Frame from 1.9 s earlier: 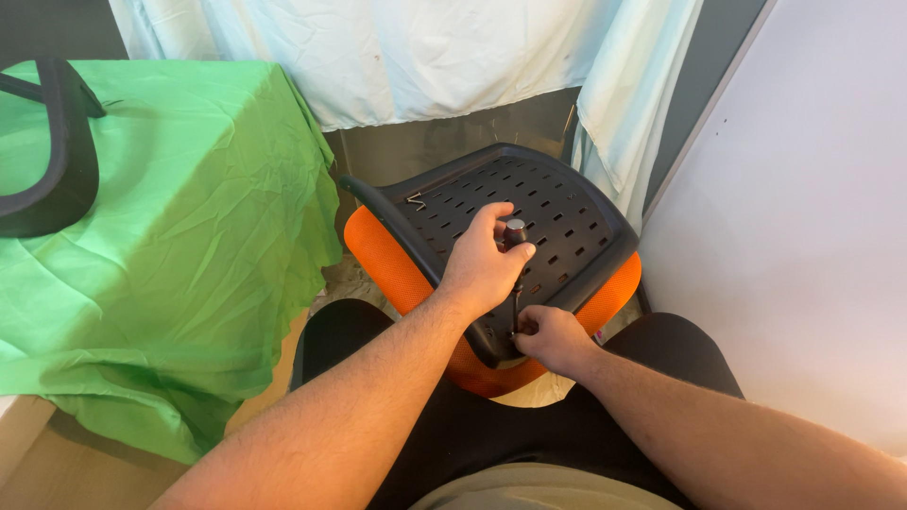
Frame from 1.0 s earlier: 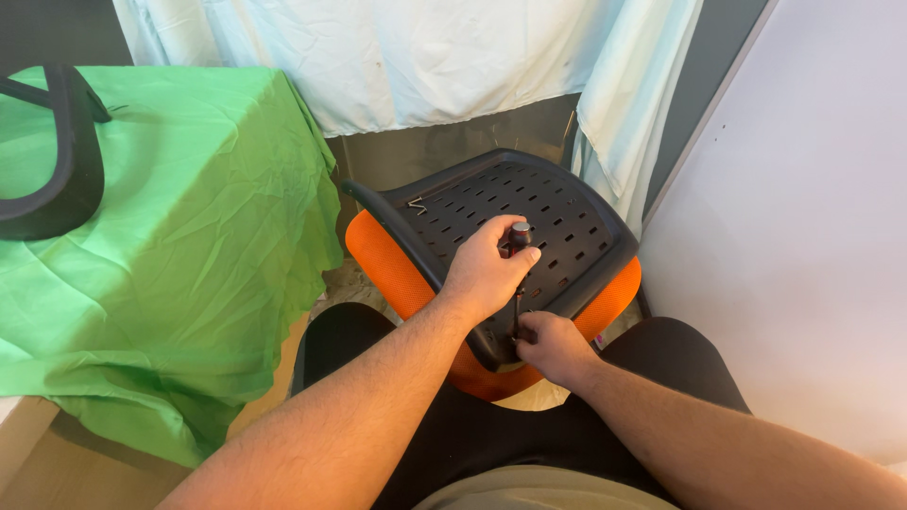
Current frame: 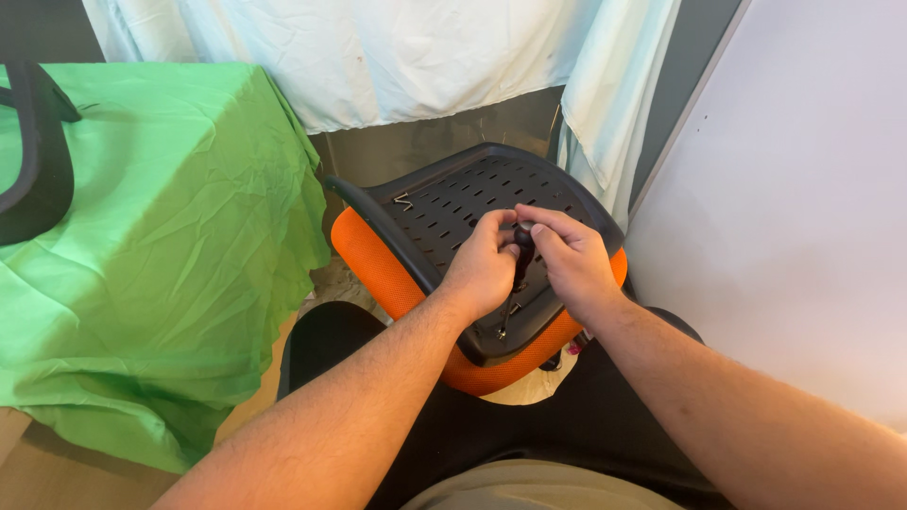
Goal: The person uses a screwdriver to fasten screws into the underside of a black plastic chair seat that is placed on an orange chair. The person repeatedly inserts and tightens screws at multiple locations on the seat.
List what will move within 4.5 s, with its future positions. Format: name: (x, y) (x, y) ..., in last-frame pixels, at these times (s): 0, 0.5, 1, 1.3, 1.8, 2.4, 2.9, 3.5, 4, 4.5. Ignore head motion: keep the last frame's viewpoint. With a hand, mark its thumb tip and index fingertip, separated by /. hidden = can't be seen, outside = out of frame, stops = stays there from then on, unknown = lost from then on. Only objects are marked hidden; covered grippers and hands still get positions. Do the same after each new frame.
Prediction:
left hand: (517, 245)/(514, 215) (535, 266)/(514, 235) (528, 260)/(528, 249) (534, 262)/(509, 232) (530, 270)/(504, 226) (524, 269)/(507, 227) (530, 273)/(498, 221) (528, 279)/(498, 231) (514, 278)/(502, 237) (514, 278)/(510, 266)
right hand: (540, 232)/(523, 215) (528, 235)/(526, 230) (535, 230)/(518, 221) (531, 229)/(515, 220) (523, 234)/(523, 229) (517, 235)/(518, 226) (520, 237)/(518, 231) (521, 236)/(521, 233) (525, 240)/(511, 231) (524, 238)/(513, 225)

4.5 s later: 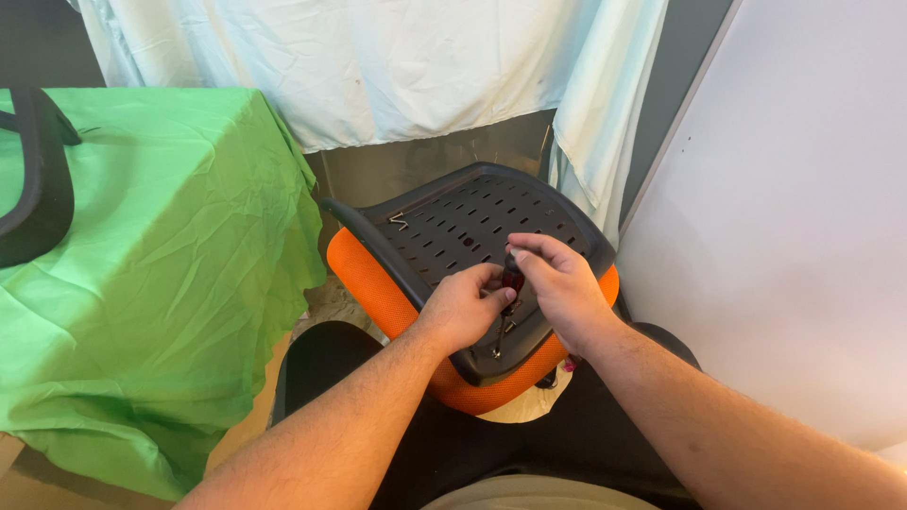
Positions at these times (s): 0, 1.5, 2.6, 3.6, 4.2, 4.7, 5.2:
left hand: (512, 294)/(508, 282) (517, 298)/(508, 288) (515, 299)/(504, 270) (512, 292)/(505, 263) (510, 293)/(501, 262) (517, 306)/(496, 264) (513, 296)/(498, 253)

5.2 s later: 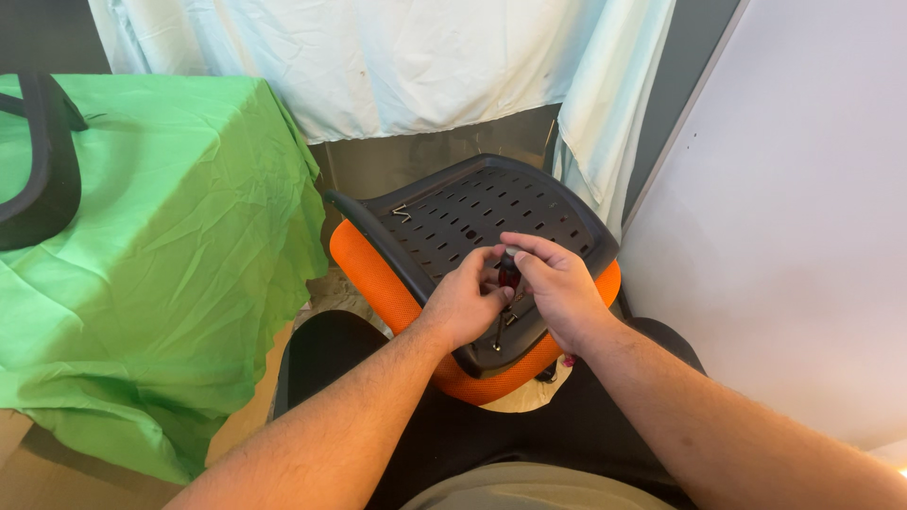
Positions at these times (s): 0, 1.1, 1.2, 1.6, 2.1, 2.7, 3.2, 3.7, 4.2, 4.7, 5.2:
screwdriver with dark red handle: (507, 283) (510, 282) (509, 282) (510, 283) (509, 284) (509, 282) (491, 280) (478, 267) (478, 261) (423, 228) (407, 224)
black perforated plastic chair seat: (480, 245) (480, 245) (480, 245) (480, 245) (480, 245) (480, 245) (480, 245) (480, 245) (480, 245) (473, 238) (453, 221)
orange mesh chair: (472, 305) (472, 305) (472, 305) (472, 305) (472, 305) (472, 305) (472, 305) (472, 305) (472, 305) (458, 290) (431, 269)
small metal screw: (497, 347) (494, 350) (494, 348) (496, 348) (496, 345) (496, 347) (508, 315) stops
left hand: (514, 291)/(500, 248) (514, 288)/(513, 261) (511, 294)/(505, 260) (517, 300)/(504, 262) (519, 304)/(507, 280) (515, 293)/(510, 273) (506, 291)/(492, 279) (495, 276)/(479, 268) (492, 271)/(479, 265) (439, 233)/(423, 229) (424, 232)/(409, 227)
right hand: (518, 255)/(504, 240) (528, 251)/(507, 243) (523, 253)/(508, 245) (515, 258)/(510, 249) (509, 257)/(514, 251) (517, 257)/(506, 243) (534, 262)/(521, 264) (527, 326)/(518, 316) (520, 326)/(515, 325) (526, 315)/(521, 318) (478, 289)/(476, 289)

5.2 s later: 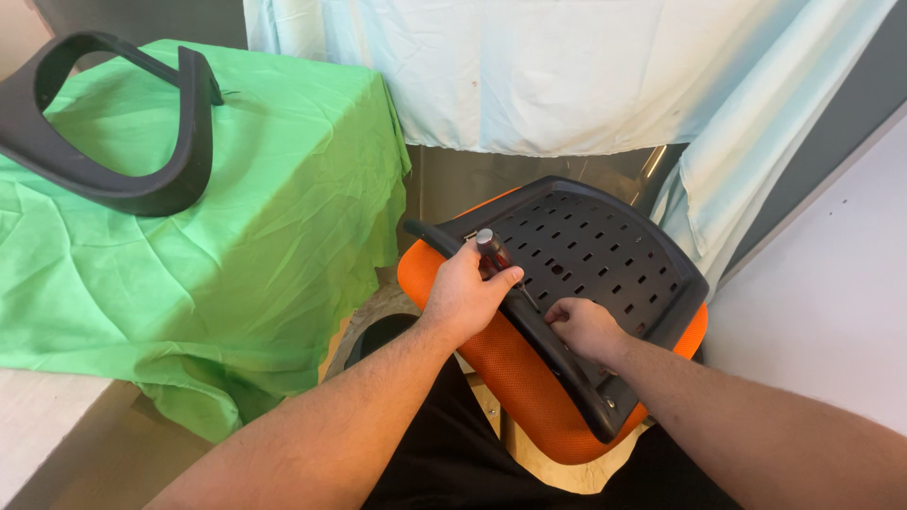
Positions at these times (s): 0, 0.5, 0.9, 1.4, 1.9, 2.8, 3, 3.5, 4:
screwdriver with dark red handle: (500, 259) (478, 248) (464, 231) (449, 222) (444, 221) (445, 222) (450, 221) (478, 235) (538, 269)
black perforated plastic chair seat: (570, 282) (560, 264) (552, 260) (545, 242) (544, 233) (549, 231) (549, 236) (565, 255) (572, 281)
orange mesh chair: (546, 341) (537, 325) (526, 320) (520, 304) (519, 292) (522, 292) (524, 297) (545, 320) (551, 350)
small metal screw: hidden hidden hidden hidden hidden hidden hidden (503, 272) (555, 306)
left hand: (519, 273)/(501, 262) (499, 256)/(479, 249) (480, 240)/(462, 232) (462, 228)/(444, 225) (459, 226)/(442, 227) (462, 226)/(444, 225) (467, 226)/(443, 222) (495, 240)/(472, 230) (558, 279)/(529, 265)
right hand: (554, 329)/(550, 326) (523, 288)/(517, 283) (501, 275)/(501, 274) (475, 262)/(478, 246) (475, 255)/(474, 254) (471, 258)/(470, 249) (481, 259)/(481, 251) (503, 280)/(504, 276) (553, 317)/(550, 312)

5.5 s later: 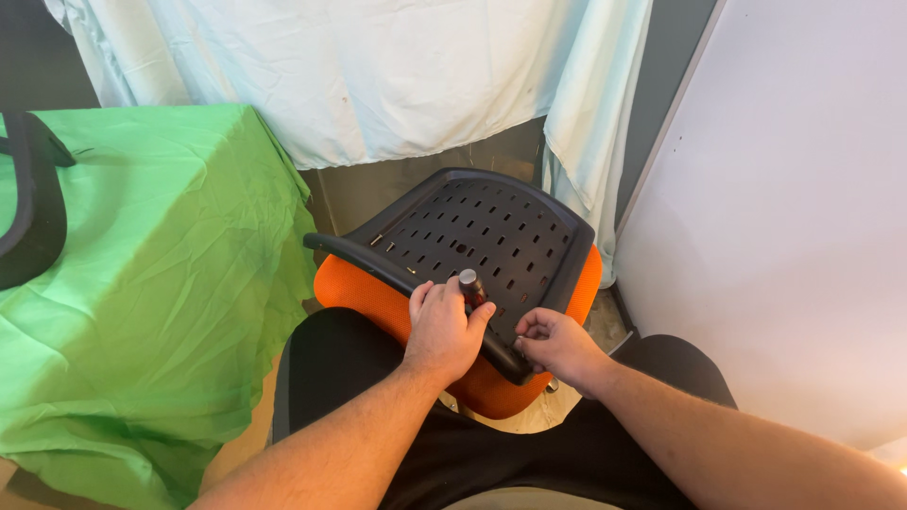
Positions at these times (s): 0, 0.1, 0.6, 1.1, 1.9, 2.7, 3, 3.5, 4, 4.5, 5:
screwdriver with dark red handle: (478, 300) (477, 301) (463, 297) (467, 308) (468, 307) (471, 305) (472, 306) (475, 305) (514, 297) (537, 281) (536, 282)
small metal screw: (519, 339) (518, 340) (510, 357) (493, 344) (496, 347) hidden hidden hidden hidden (499, 345) (499, 345)
left hand: (490, 308)/(475, 301) (489, 307)/(474, 300) (477, 302)/(459, 293) (478, 317)/(460, 302) (481, 312)/(463, 299) (484, 312)/(463, 296) (486, 311)/(462, 293) (490, 318)/(476, 303) (513, 331)/(488, 309) (503, 351)/(488, 349) (502, 353)/(488, 355)
right hand: (517, 344)/(519, 339) (518, 345)/(519, 341) (510, 358)/(513, 351) (492, 346)/(496, 339) (499, 353)/(503, 347) (501, 351)/(507, 353) (499, 346)/(512, 359) (500, 339)/(505, 347) (514, 304)/(515, 281) (544, 262)/(556, 216) (543, 263)/(554, 218)

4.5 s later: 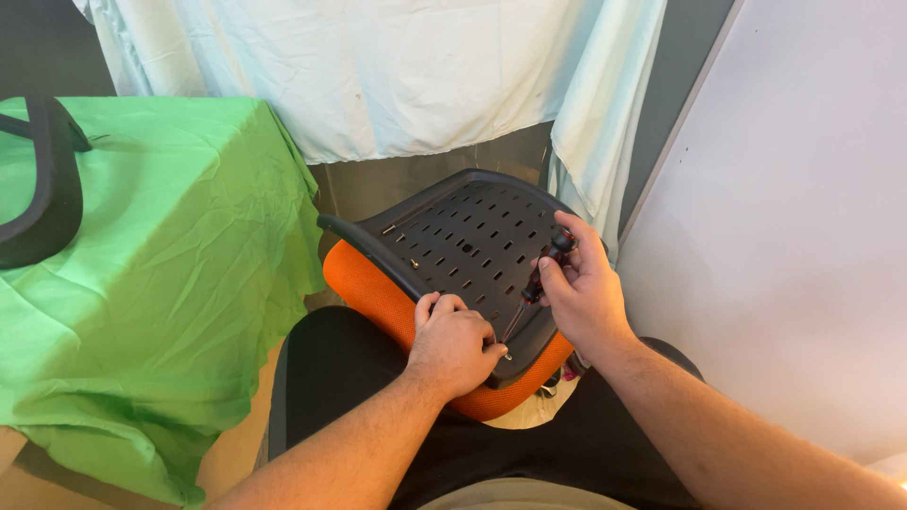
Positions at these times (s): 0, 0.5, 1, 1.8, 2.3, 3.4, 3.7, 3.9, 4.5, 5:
screwdriver with dark red handle: (539, 282) (537, 283) (533, 281) (512, 278) (505, 279) (511, 279) (509, 280) (503, 282) (494, 285) (494, 283)
small metal screw: (499, 344) (499, 344) (495, 346) (493, 347) (487, 348) (493, 346) (490, 348) (482, 350) stops
left hand: (503, 350)/(487, 348) (501, 352)/(487, 354) (500, 352)/(488, 351) (495, 355)/(486, 351) (488, 355)/(479, 351) (497, 354)/(485, 351) (498, 354)/(484, 350) (486, 352)/(477, 350) (487, 363)/(475, 352) (480, 359)/(479, 351)
right hand: (546, 263)/(560, 218) (546, 263)/(559, 220) (542, 260)/(555, 217) (522, 250)/(514, 211) (507, 256)/(502, 216) (520, 244)/(519, 201) (521, 245)/(511, 216) (518, 247)/(502, 218) (494, 253)/(489, 213) (506, 248)/(489, 217)

